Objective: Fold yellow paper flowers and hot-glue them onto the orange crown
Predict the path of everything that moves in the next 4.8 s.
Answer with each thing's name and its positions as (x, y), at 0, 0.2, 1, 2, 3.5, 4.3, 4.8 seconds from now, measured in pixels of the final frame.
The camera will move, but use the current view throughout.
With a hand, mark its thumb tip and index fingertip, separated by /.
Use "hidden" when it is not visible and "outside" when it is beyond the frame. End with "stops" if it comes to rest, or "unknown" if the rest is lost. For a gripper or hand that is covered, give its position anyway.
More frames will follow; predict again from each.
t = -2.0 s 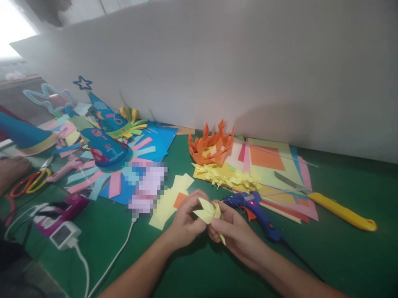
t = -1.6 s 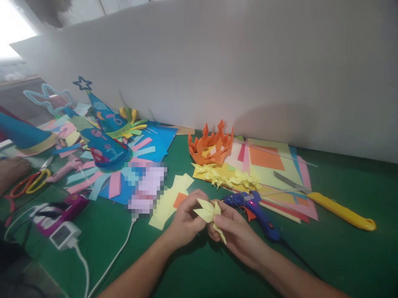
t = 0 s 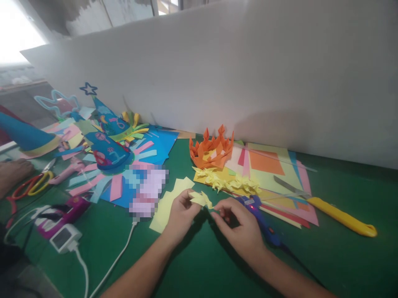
yellow paper flower: (201, 199) (202, 203) hidden hidden (238, 167) stops
yellow paper flower: hidden hidden hidden (212, 178) (203, 203) (209, 205) (209, 202)
left hand: (202, 203)/(196, 203) (202, 207)/(194, 208) (194, 192)/(190, 199) (186, 188)/(191, 202) (211, 211)/(204, 200) (206, 211)/(212, 207) (204, 206)/(208, 208)
right hand: (215, 214)/(216, 215) (211, 214)/(213, 215) (241, 181)/(250, 181) (212, 172)/(218, 177) (215, 205)/(207, 203) (216, 207)/(217, 212) (219, 207)/(221, 210)

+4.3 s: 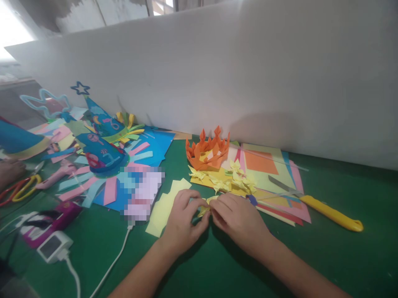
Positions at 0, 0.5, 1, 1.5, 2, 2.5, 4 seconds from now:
yellow paper flower: (206, 206) (206, 203) (194, 186) (195, 188) (205, 201) stops
blue hot glue gun: (252, 200) (252, 200) (243, 206) (251, 200) (248, 204) stops
left hand: (204, 213)/(209, 208) (202, 208)/(205, 209) (193, 192)/(191, 195) (194, 194)/(192, 194) (200, 202)/(203, 196) stops
right hand: (214, 208)/(214, 213) (216, 208)/(219, 211) (249, 225)/(252, 219) (250, 220)/(256, 234) (249, 215)/(249, 233) (248, 216)/(244, 228) (249, 217)/(251, 235)

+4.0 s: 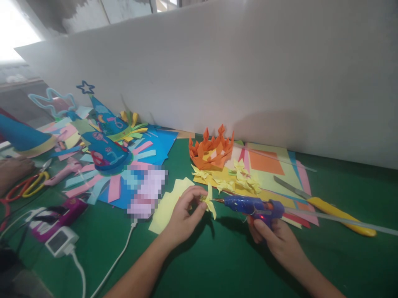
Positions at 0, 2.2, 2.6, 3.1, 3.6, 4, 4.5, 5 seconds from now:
yellow paper flower: (209, 201) (214, 207) (210, 204) (215, 211) (213, 214) (214, 217) (213, 221) (211, 224)
blue hot glue gun: (252, 207) (271, 203) stops
left hand: (204, 202)/(207, 197) (208, 210)/(210, 200) (208, 211)/(208, 200) (214, 212)/(215, 208) (210, 201)/(206, 201) (215, 208)/(210, 207) (215, 209)/(211, 209) (214, 209)/(213, 212)
right hand: (253, 218)/(255, 236) (250, 229)/(266, 223) (227, 210)/(224, 214) (228, 208)/(225, 213) (227, 211)/(222, 215) (226, 212)/(221, 217) (225, 217)/(217, 218) (222, 221)/(217, 224)

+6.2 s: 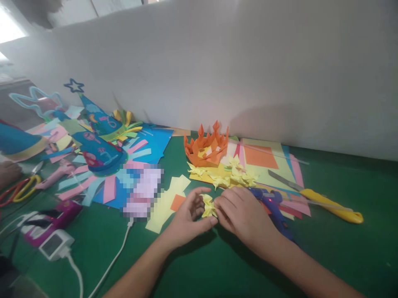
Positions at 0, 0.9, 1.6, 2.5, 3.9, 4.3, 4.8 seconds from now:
yellow paper flower: (208, 206) (210, 205) (209, 208) (208, 210) (199, 190) (189, 182) (203, 191)
yellow paper flower: hidden hidden hidden hidden (220, 176) (213, 190) (211, 226)
left hand: (215, 218)/(210, 192) (213, 210)/(212, 199) (212, 208)/(209, 200) (195, 189)/(197, 190) (199, 192)/(193, 188) (190, 187)/(183, 183) (202, 196)/(196, 191)
right hand: (218, 205)/(221, 212) (221, 202)/(220, 211) (220, 204)/(221, 212) (222, 205)/(221, 213) (225, 172)/(224, 173) (222, 185)/(218, 189) (208, 190)/(206, 180)

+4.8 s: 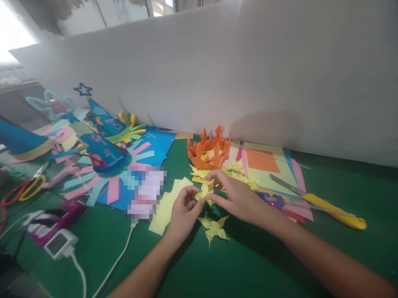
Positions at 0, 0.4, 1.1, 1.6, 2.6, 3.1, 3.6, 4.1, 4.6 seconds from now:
yellow paper flower: (206, 193) (226, 208) (223, 205) (215, 188) stops
yellow paper flower: (214, 228) (214, 228) (217, 229) (216, 228) (217, 215) (210, 199) (199, 197) (202, 196) (206, 198)
blue hot glue gun: (269, 199) (269, 199) (269, 199) (269, 199) (269, 199) (269, 199) (263, 205) (250, 196) (244, 200)
left hand: (205, 198)/(199, 193) (199, 199)/(198, 190) (198, 220)/(211, 208) (207, 217)/(213, 208) (219, 219)/(214, 213) (208, 203)/(203, 197) (199, 198)/(195, 193) (202, 197)/(199, 189) (206, 200)/(203, 191)
right hand: (211, 192)/(209, 182) (226, 176)/(222, 173) (240, 200)/(228, 203) (233, 216)/(228, 217) (225, 216)/(222, 219) (258, 207)/(266, 214) (279, 223)/(279, 214) (249, 221)/(239, 215) (244, 210)/(238, 218)

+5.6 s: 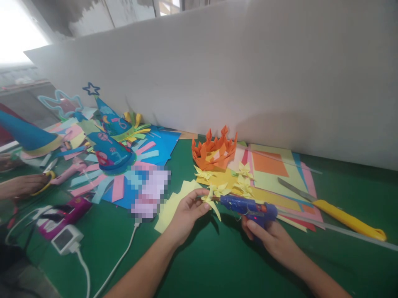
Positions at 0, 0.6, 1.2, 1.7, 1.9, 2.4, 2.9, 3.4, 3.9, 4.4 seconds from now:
yellow paper flower: (210, 201) (211, 201) (206, 197) (200, 191) (202, 194) (210, 200) (214, 204) (216, 208) (216, 211) (214, 211)
blue hot glue gun: (248, 208) (250, 206) (253, 205) (267, 222) (265, 221) (259, 219) (259, 219) hidden hidden hidden
left hand: (211, 204)/(209, 194) (211, 204)/(208, 194) (206, 198)/(205, 190) (200, 193)/(198, 186) (202, 196)/(201, 187) (210, 203)/(207, 192) (216, 212)/(212, 199) (217, 214)/(217, 205) (218, 218)/(219, 208) (218, 218)/(216, 207)
right hand: (245, 219)/(252, 237) (248, 217)/(253, 235) (249, 220)/(256, 232) (271, 227)/(277, 238) unknown

